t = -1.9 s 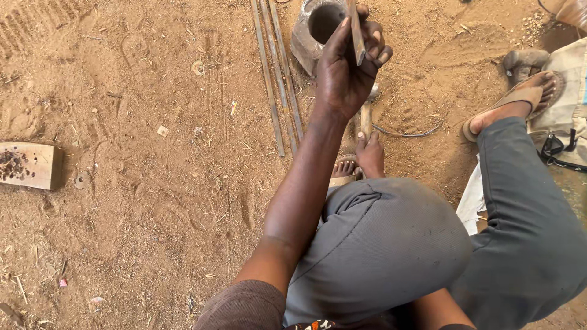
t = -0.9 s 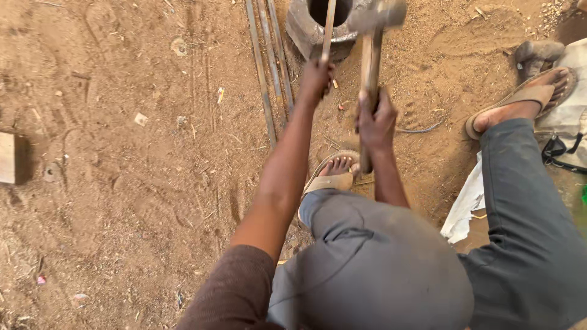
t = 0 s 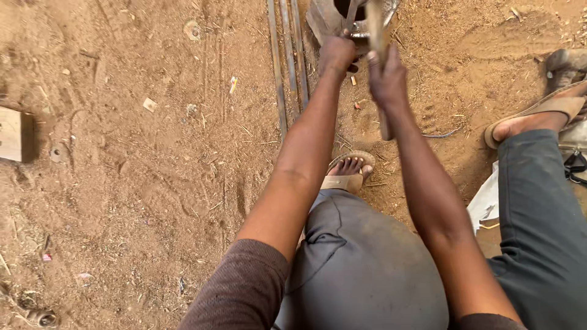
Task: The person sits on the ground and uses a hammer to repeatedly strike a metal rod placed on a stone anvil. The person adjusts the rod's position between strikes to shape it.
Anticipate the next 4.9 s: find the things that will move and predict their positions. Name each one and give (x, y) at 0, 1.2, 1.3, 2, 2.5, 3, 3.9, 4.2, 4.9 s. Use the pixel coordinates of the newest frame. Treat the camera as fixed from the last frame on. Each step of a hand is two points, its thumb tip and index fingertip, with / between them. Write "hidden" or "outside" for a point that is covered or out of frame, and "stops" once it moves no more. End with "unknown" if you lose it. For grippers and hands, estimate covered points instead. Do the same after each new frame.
long flat metal rod: (352, 13) hidden hidden (318, 70) (309, 109) (298, 117) (294, 116) (314, 77) (398, 59)
wooden-handled hammer: (379, 50) (385, 63) (385, 62) (390, 61) (378, 4) outside (396, 32) (379, 112) (377, 116)
left hand: (346, 42)/(347, 42) outside outside (287, 198)/(290, 210) (266, 262)/(269, 268) (242, 268)/(241, 266) (243, 261)/(240, 258) (283, 189)/(284, 185) (379, 71)/(423, 76)
right hand: (373, 53)/(378, 55) (375, 76)/(379, 82) (375, 76)/(379, 81) (384, 75)/(384, 79) (376, 10)/(379, 10) outside (390, 40)/(393, 42) (375, 125)/(383, 123) (372, 132)/(385, 130)

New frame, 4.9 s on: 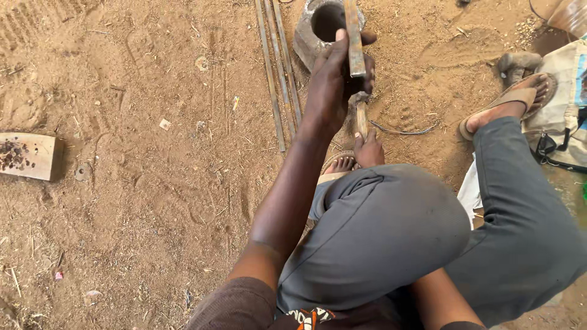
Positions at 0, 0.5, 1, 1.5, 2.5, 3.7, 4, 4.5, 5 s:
long flat metal rod: (353, 29) (356, 29) (333, 51) (310, 99) (313, 127) (328, 75) (361, 51) (357, 48) (367, 45)
wooden-handled hammer: (361, 121) (360, 120) (360, 120) (364, 91) (363, 37) (359, 117) stops
left hand: (341, 37)/(373, 42) (344, 27)/(362, 45) (326, 100)/(332, 112) (284, 208)/(287, 219) (272, 256)/(277, 268) (314, 121)/(328, 134) (347, 60)/(373, 70) (345, 44)/(356, 72) (342, 30)/(372, 65)
right hand: (359, 134)/(370, 133) (358, 136)/(368, 137) (359, 137)/(366, 139) (362, 102)/(361, 108) (360, 31)/(359, 35) (356, 127)/(359, 131) (356, 133)/(359, 138) stops

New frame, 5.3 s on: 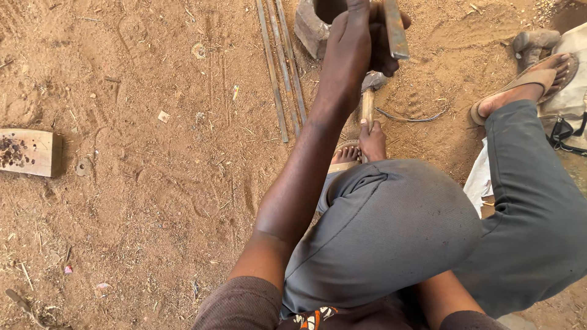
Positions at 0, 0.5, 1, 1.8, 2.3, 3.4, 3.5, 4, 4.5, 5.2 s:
long flat metal rod: (393, 20) (315, 66) (314, 102) (316, 118) (319, 76) (337, 60) (323, 61) (309, 115) (309, 111) (367, 48)
wooden-handled hammer: (368, 110) (365, 113) (387, 18) (363, 10) (374, 103) (376, 107) (377, 107) (390, 15) (383, 39) (374, 109)
left hand: outside/(403, 26) (295, 146)/(300, 155) (280, 237)/(279, 254) (272, 261)/(276, 263) (300, 168)/(307, 175) (322, 117)/(326, 129) (301, 135)/(306, 143) (272, 256)/(279, 264) (270, 245)/(273, 256) (356, 61)/(376, 76)
right hand: (363, 122)/(365, 128) (361, 128)/(363, 133) (381, 25)/(380, 25) (359, 13)/(360, 15) (369, 116)/(376, 119) (371, 122)/(375, 123) (371, 119)/(374, 121) (383, 8)/(386, 10) (377, 39)/(379, 46) (365, 122)/(373, 124)

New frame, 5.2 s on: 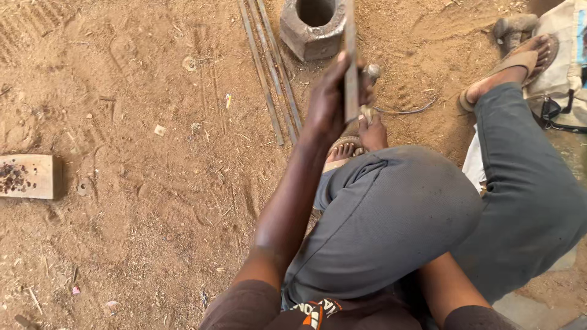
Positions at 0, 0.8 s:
long flat metal rod: (350, 46) (369, 30)
left hand: (341, 59)/(362, 72) (344, 19)/(379, 34)

